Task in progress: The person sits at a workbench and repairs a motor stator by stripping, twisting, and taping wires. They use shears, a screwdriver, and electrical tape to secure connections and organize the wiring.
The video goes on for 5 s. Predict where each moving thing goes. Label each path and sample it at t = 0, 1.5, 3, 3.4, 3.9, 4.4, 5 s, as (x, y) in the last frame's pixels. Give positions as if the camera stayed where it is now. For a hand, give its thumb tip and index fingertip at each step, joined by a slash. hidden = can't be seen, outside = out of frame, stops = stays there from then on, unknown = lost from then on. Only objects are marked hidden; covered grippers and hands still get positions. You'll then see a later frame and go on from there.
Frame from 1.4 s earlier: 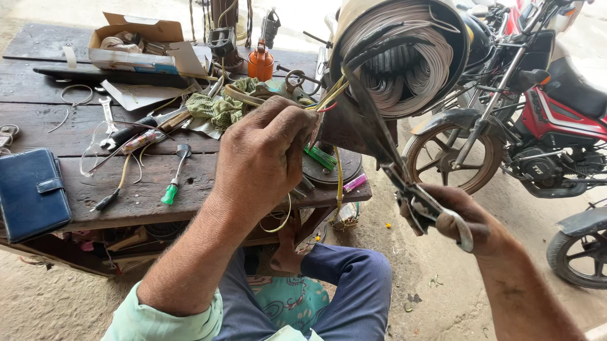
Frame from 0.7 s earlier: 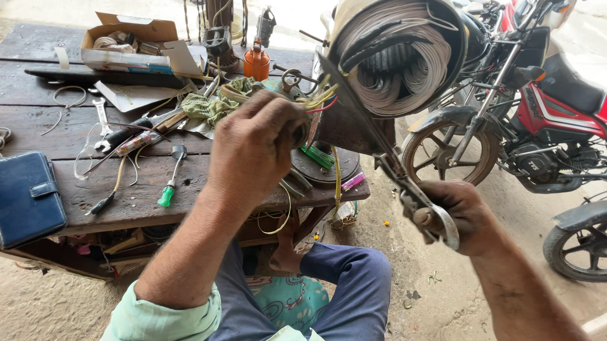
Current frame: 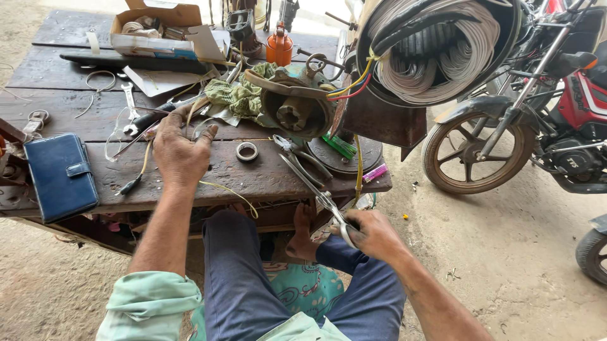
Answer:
large metal scissors: (324, 199) (275, 165) stops
pale yellow binding strip: (228, 191) (366, 151) (374, 93) (400, 203) (366, 239) (341, 264) (319, 271)
green-handled hook screwdriver: (192, 175) (192, 175) (192, 175) (192, 175) (192, 175) (196, 162) (194, 137)
left hand: (216, 123)/(194, 106) (279, 154)/(276, 140) (305, 65)/(313, 19) (191, 142)/(186, 137) (131, 132)/(123, 130) (206, 170)/(196, 151) (208, 133)/(192, 115)
right hand: (332, 231)/(343, 230) (449, 173)/(469, 155) (455, 107)/(488, 79) (433, 176)/(441, 163) (388, 232)/(391, 218) (361, 255)/(363, 236) (339, 260)/(340, 237)

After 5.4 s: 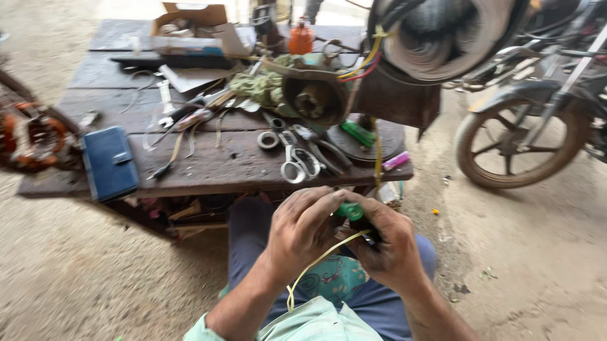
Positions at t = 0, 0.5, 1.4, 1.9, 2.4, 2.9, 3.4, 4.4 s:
pale yellow binding strip: (318, 260) (373, 267) (444, 184) (513, 223) (455, 106) (448, 85) (455, 73) (399, 120)
green-handled hook screwdriver: (349, 210) (432, 196) (540, 125) (574, 145) (551, 56) (518, 32) (529, 8) (439, 79)
cylindrical motor stator: (444, 33) (444, 33) (444, 33) (444, 33) (443, 24) (438, 24) (435, 26) (439, 16)
flat cable with coloured leads: (332, 76) (332, 76) (332, 76) (333, 86) (334, 95) (393, 110) (399, 76) (363, 104)
round teal motor end cover: (314, 95) (314, 95) (314, 95) (313, 87) (312, 80) (316, 96) (316, 99) (320, 95)
left hand: (347, 221)/(337, 193) (356, 188)/(350, 160) (411, 136)/(378, 63) (365, 40)/(360, 17) (308, 117)/(306, 107) (388, 151)/(384, 137) (432, 126)/(431, 108) (367, 118)/(344, 45)
right hand: (341, 231)/(347, 195) (418, 209)/(434, 193) (507, 117)/(512, 93) (560, 133)/(545, 131) (461, 56)/outside (460, 35)/outside (472, 34)/outside (416, 67)/(417, 46)

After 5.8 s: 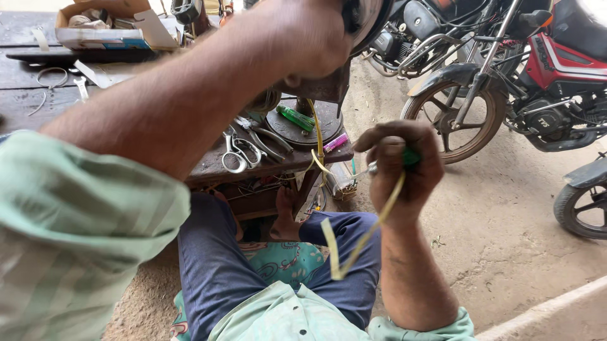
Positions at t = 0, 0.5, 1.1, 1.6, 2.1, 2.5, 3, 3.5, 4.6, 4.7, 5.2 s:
pale yellow binding strip: (365, 237) (336, 200) (291, 212) (375, 225) (370, 213) (301, 199) (264, 183) (282, 185) (288, 166) (303, 170) (298, 166)
green-handled hook screwdriver: (398, 159) (376, 145) (315, 156) (337, 124) (344, 110) (304, 125) (277, 122) (309, 87) (305, 127) (305, 126) (310, 130)
cylindrical motor stator: (360, 19) outside stops
flat cable with coloured leads: hidden (260, 80) (353, 70) (365, 65) (370, 65) (360, 60) (326, 75) (329, 81) (315, 76) stops
left hand: (324, 42)/(325, 41) (248, 90)/(240, 73) (348, 130)/(351, 88) (357, 125)/(357, 96) (356, 121)/(359, 87) (356, 129)/(352, 112) (294, 161)/(294, 131) (294, 183)/(300, 165) (246, 136)/(248, 125) (255, 141)/(256, 133) (259, 185)/(261, 177)
right hand: (390, 141)/(379, 134) (354, 132)/(373, 130) (304, 146)/(310, 149) (340, 121)/(336, 119) (345, 109)/(345, 110) (303, 116)/(310, 114) (280, 125)/(286, 112) (297, 129)/(300, 123) (296, 141)/(298, 120) (296, 147)/(298, 132) (303, 152)/(302, 139)

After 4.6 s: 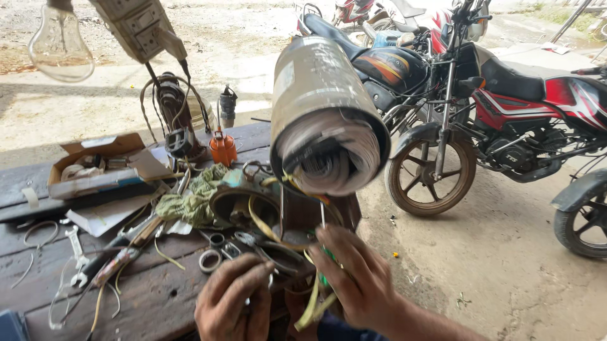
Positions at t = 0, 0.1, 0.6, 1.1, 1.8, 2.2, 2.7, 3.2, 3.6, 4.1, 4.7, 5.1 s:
pale yellow binding strip: (315, 303) (332, 305) (324, 297) (340, 335) (375, 297) (371, 288) (371, 331) (360, 338) outside (366, 337) outside outside
left hand: (263, 276)/(265, 267) (270, 274)/(271, 268) (274, 306)/(276, 298) (292, 320)/(290, 303) (306, 324)/(306, 307) (312, 290)/(309, 279) (350, 333)/(343, 308) outside/(356, 326) outside/(357, 338) outside outside unknown
right hand: (314, 268)/(315, 252) (316, 275)/(319, 264) (322, 275)/(321, 266) (323, 277)/(328, 256) (395, 290)/(389, 267) (445, 316)/(419, 313) (415, 320)/(400, 318) (357, 340)/(366, 336) (360, 340)/(372, 338) (362, 334)/(374, 324) outside outside

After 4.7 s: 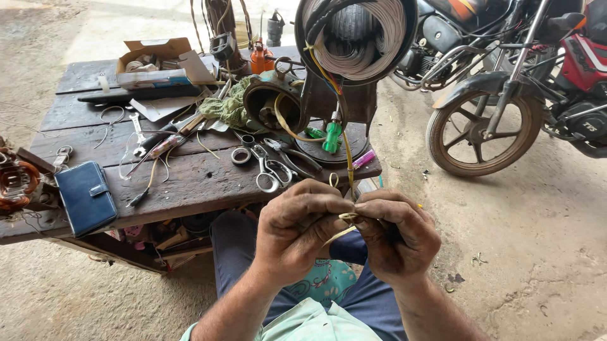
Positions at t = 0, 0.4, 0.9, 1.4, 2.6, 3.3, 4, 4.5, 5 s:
pale yellow binding strip: (345, 224) (400, 283) (409, 287) (418, 261) (398, 72) hidden hidden hidden (366, 61)
green-handled hook screwdriver: (333, 134) (333, 134) (333, 134) (333, 134) (350, 128) (352, 129) (328, 126) (306, 123) (281, 91)
right hand: (358, 214)/(366, 207) (413, 292)/(425, 291) (387, 277)/(396, 276) (435, 269)/(445, 269) (382, 64)/(383, 65) (378, 59)/(381, 60) (371, 57)/(379, 53) (358, 59)/(368, 56) (363, 66)/(366, 48)

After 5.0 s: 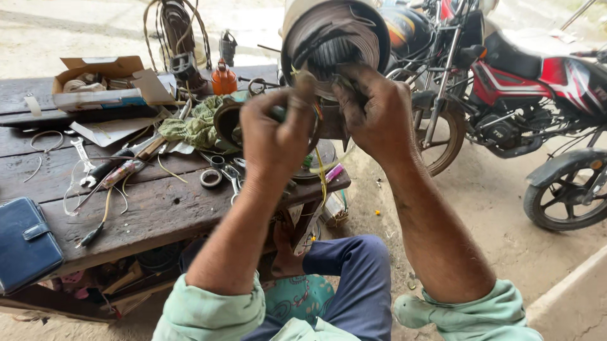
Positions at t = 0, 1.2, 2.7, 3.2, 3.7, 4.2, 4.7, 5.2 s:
pale yellow binding strip: (343, 83) (337, 72) (324, 94) (298, 121) (307, 119) (302, 123) (304, 125) (310, 133)
green-handled hook screwdriver: (278, 113) (191, 185) stops
left hand: (303, 78)/(306, 120) (261, 125)/(262, 117) (288, 142)/(281, 145) (285, 131)/(280, 126) (294, 130)/(279, 109) (291, 143)/(285, 132) (295, 151)/(292, 146) (304, 168)/(301, 164)
right hand: (341, 88)/(342, 72) (353, 92)/(351, 78) (346, 120)/(340, 93) (318, 112)/(311, 105) (321, 98)/(317, 91) (309, 117)/(300, 106) (311, 137)/(319, 123) (328, 155)/(322, 164)

